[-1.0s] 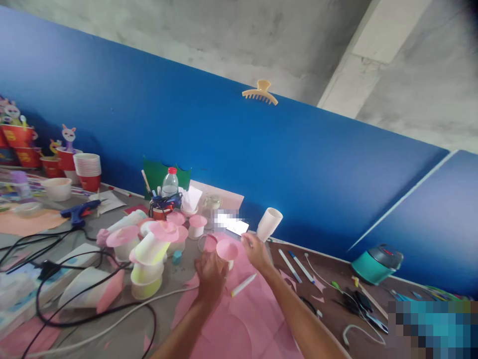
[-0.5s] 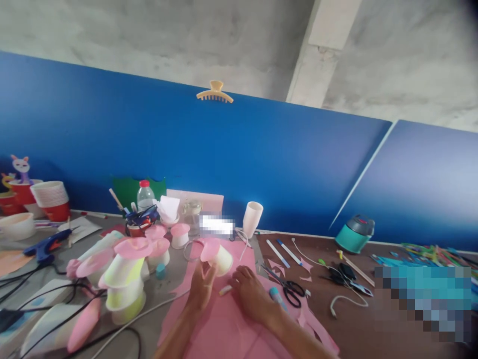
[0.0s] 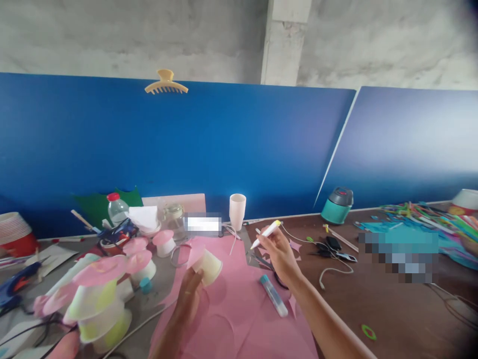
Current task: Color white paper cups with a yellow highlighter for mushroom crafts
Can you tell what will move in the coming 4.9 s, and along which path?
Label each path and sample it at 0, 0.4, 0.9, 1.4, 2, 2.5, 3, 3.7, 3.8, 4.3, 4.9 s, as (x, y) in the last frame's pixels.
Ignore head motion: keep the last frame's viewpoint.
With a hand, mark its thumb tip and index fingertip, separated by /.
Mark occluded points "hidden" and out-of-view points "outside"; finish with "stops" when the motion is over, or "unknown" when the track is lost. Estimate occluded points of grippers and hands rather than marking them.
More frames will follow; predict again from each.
paper cup mushroom with pink cap: (206, 266) (225, 286) (221, 279) (225, 285) (225, 284) (223, 283) (224, 283) (223, 281) (222, 280) (218, 278) (218, 278)
yellow highlighter with white barrel: (265, 234) (255, 249) (271, 248) (269, 263) (251, 241) (257, 231) (256, 238) (244, 242) (244, 247) (238, 263) (240, 260)
glue stick with light blue cap: (273, 295) (273, 295) (273, 295) (263, 277) (244, 256) (244, 256) (250, 257) (239, 252) stops
left hand: (203, 267)/(206, 263) (224, 290)/(230, 276) (220, 283)/(223, 263) (223, 290)/(223, 262) (225, 290)/(228, 262) (222, 287)/(225, 263) (224, 287)/(221, 260) (225, 290)/(224, 265) (226, 291)/(226, 273) (228, 285)/(227, 267) (229, 285)/(226, 269)
right hand: (260, 235)/(262, 237) (253, 248)/(250, 248) (263, 257)/(259, 246) (267, 282)/(261, 264) (241, 254)/(244, 245) (252, 228)/(249, 227) (249, 241)/(251, 232) (251, 234)/(241, 241) (239, 250)/(238, 250) (227, 261)/(226, 270) (231, 258)/(225, 259)

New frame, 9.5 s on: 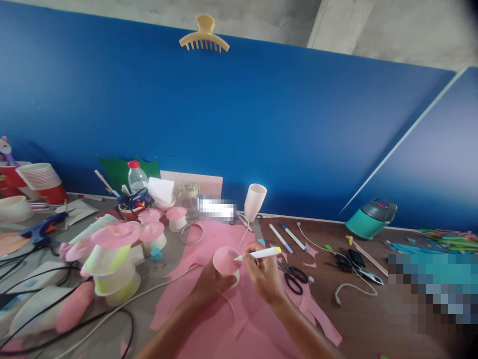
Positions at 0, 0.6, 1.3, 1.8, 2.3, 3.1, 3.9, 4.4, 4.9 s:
right hand: (246, 250)/(245, 260) (241, 256)/(240, 264) (243, 254)/(242, 264) (242, 256)/(241, 263) (241, 258)/(242, 266) (239, 258)/(238, 264) (239, 258)/(238, 265) (243, 254)/(243, 263) (240, 256)/(239, 264)

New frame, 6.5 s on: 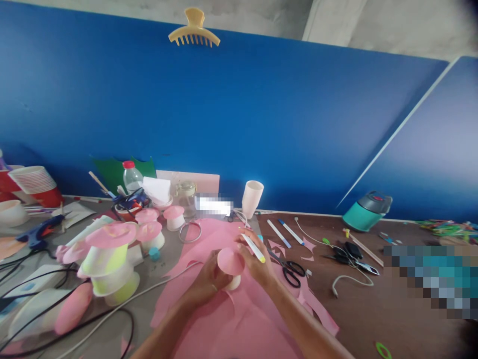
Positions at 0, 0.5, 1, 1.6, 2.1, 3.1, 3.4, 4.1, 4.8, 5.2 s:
yellow highlighter with white barrel: (253, 248) (249, 250) (263, 238) (263, 288) (261, 286) (262, 286) (262, 287) (262, 282) (265, 280) (261, 282)
left hand: (235, 272)/(232, 254) (236, 281)/(226, 246) (234, 275)/(230, 252) (240, 276)/(233, 256) (233, 271)/(218, 246) stops
right hand: (241, 244)/(238, 230) (237, 247)/(235, 236) (256, 231)/(247, 228) (251, 282)/(242, 269) (250, 282)/(247, 261) (250, 281)/(244, 264) (250, 281)/(244, 266) (250, 276)/(244, 264) (256, 275)/(246, 265) (250, 276)/(243, 266)

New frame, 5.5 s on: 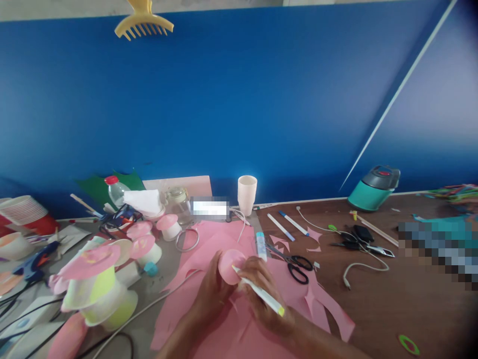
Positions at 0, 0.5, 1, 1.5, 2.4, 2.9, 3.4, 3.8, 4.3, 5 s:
yellow highlighter with white barrel: (259, 291) (264, 289) (263, 289) (263, 290) (261, 295) (265, 299) (263, 299) (266, 297) (263, 300) (264, 301)
right hand: (247, 285)/(237, 277) (252, 282)/(242, 275) (252, 281)/(242, 276) (252, 283)/(242, 279) (249, 285)/(239, 281) (251, 291)/(242, 287) (250, 291)/(240, 287) (253, 288)/(244, 286) (250, 292)/(241, 289) (249, 293)/(243, 292)

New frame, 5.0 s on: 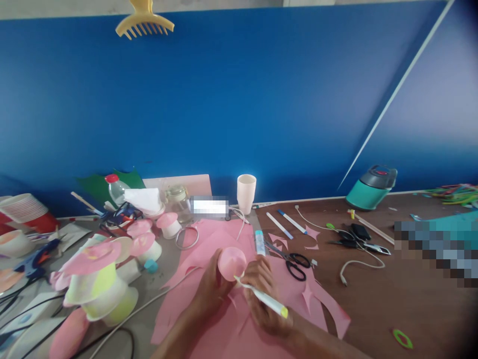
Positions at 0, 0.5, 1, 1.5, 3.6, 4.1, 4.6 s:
yellow highlighter with white barrel: (262, 296) (265, 292) (262, 276) (257, 279) (256, 304) (257, 296) (259, 296)
left hand: (234, 274)/(221, 249) (234, 274)/(222, 248) (234, 272)/(226, 249) (226, 268)/(218, 249) (238, 276)/(236, 265) stops
right hand: (248, 288)/(241, 287) (251, 284)/(245, 285) (255, 272)/(252, 253) (250, 275)/(247, 257) (244, 297)/(234, 282) (247, 285)/(238, 280) (248, 286)/(240, 281)

